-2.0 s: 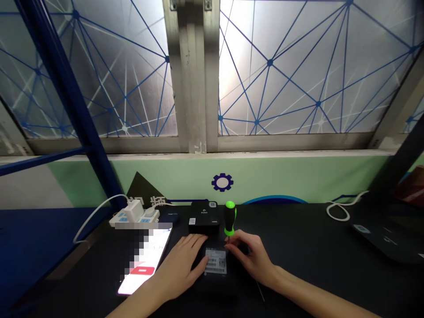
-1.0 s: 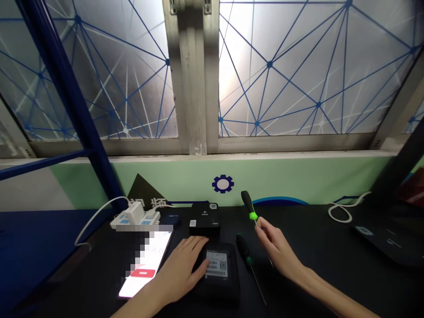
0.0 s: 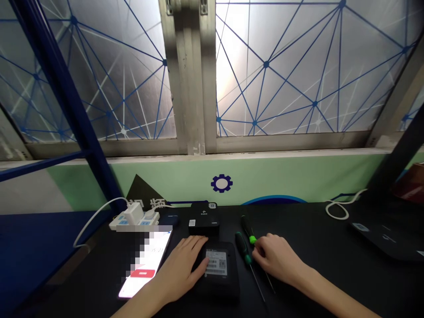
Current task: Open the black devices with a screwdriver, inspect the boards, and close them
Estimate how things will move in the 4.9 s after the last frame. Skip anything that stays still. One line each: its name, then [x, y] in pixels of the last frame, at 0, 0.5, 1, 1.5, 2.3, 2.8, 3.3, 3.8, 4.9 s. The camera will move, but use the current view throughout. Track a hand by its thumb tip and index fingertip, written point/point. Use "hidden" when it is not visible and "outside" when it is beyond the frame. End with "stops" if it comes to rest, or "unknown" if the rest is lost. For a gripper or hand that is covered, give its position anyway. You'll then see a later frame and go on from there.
black set-top box: [219, 270] [219, 270] [216, 272] [216, 272] [224, 263] [220, 266] [220, 268] [221, 269] [221, 273]
left hand: [208, 258]/[212, 239] [208, 258]/[213, 242] [198, 247]/[204, 243] [193, 255]/[204, 245] [195, 256]/[204, 246] [195, 255]/[204, 246] [195, 252]/[205, 245] [206, 262]/[213, 242] [211, 276]/[207, 252]
right hand: [258, 246]/[268, 261] [250, 240]/[262, 256] [237, 263]/[228, 254] [217, 304]/[214, 245] [227, 266]/[218, 241] [231, 292]/[213, 272] [228, 300]/[211, 283] [238, 267]/[226, 254] [252, 253]/[259, 261]

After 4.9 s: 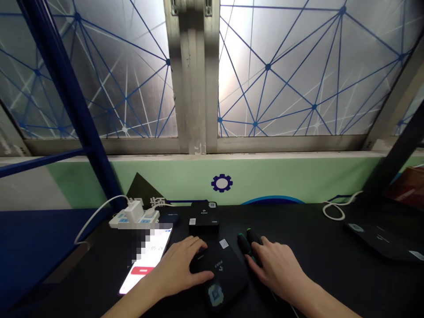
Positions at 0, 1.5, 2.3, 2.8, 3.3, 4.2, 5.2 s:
black set-top box: [221, 271] [222, 268] [223, 261] [228, 256] [230, 254] [234, 246] [231, 223]
left hand: [211, 274]/[207, 251] [213, 282]/[210, 240] [210, 257]/[200, 271] [206, 261]/[200, 271] stops
right hand: [251, 252]/[258, 259] [241, 299]/[228, 259] [240, 297]/[225, 255] [243, 283]/[231, 246] [236, 277]/[232, 248] [243, 261]/[234, 242] [244, 235]/[231, 222]

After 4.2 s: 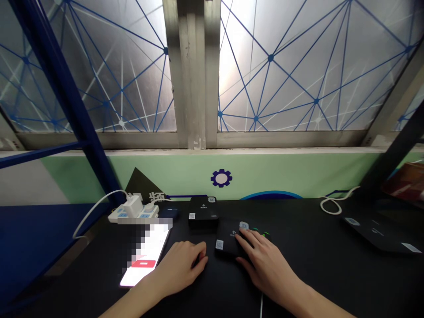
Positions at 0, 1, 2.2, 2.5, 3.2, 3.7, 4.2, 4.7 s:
black set-top box: [234, 239] [231, 217] [233, 211] stops
black set-top box: [203, 209] [203, 209] [202, 211] [202, 211] [218, 217] [222, 226] [221, 252] [224, 268]
left hand: [206, 256]/[200, 264] [205, 257]/[200, 263] [204, 260]/[193, 269] [204, 259]/[192, 269] [204, 259]/[192, 269] [203, 260]/[192, 269] [196, 249]/[188, 260] [197, 248]/[190, 259]
right hand: [242, 254]/[234, 235] [243, 229]/[230, 217] [206, 228]/[201, 207] [203, 228]/[200, 205] [218, 236]/[215, 206] [223, 248]/[219, 209] [225, 285]/[217, 232] [228, 312]/[216, 246]

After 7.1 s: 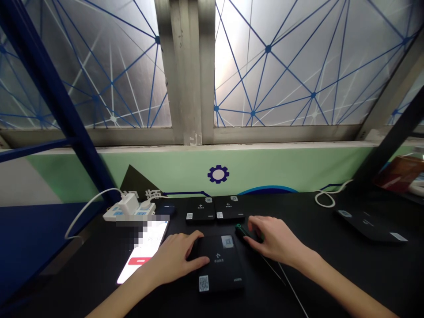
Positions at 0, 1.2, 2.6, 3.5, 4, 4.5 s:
bright green and black screwdriver: [277, 261] [278, 256] [249, 247] [265, 229] [254, 215] [241, 213]
dark green and black screwdriver: [256, 248] [253, 259] stops
black set-top box: [220, 261] [219, 256] [216, 251] [221, 253] stops
left hand: [209, 258]/[204, 241] [211, 266]/[202, 233] [210, 258]/[214, 244] [209, 258]/[208, 229] [204, 246]/[209, 230] [204, 245]/[211, 230]
right hand: [250, 236]/[255, 235] [263, 232]/[267, 233] [243, 259]/[236, 247] [272, 202]/[261, 205] [270, 197]/[259, 198] [249, 195]/[241, 196]

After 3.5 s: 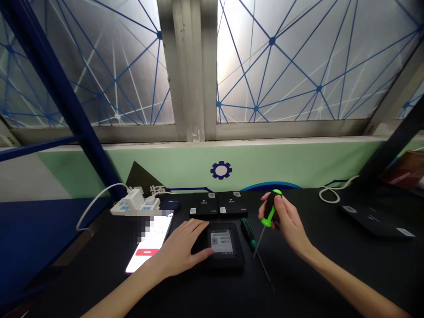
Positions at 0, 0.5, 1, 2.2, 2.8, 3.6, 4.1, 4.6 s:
bright green and black screwdriver: [267, 222] [256, 208] [243, 206] [236, 213] [236, 213] [232, 212] [234, 210] [236, 212]
left hand: [212, 250]/[211, 223] [207, 239]/[212, 224] stops
right hand: [274, 196]/[263, 199] [272, 190]/[261, 192] [251, 189]/[243, 191] [229, 221]/[232, 228] [230, 221]/[230, 228] [228, 222]/[233, 226] [231, 221]/[231, 228] [229, 223]/[235, 225]

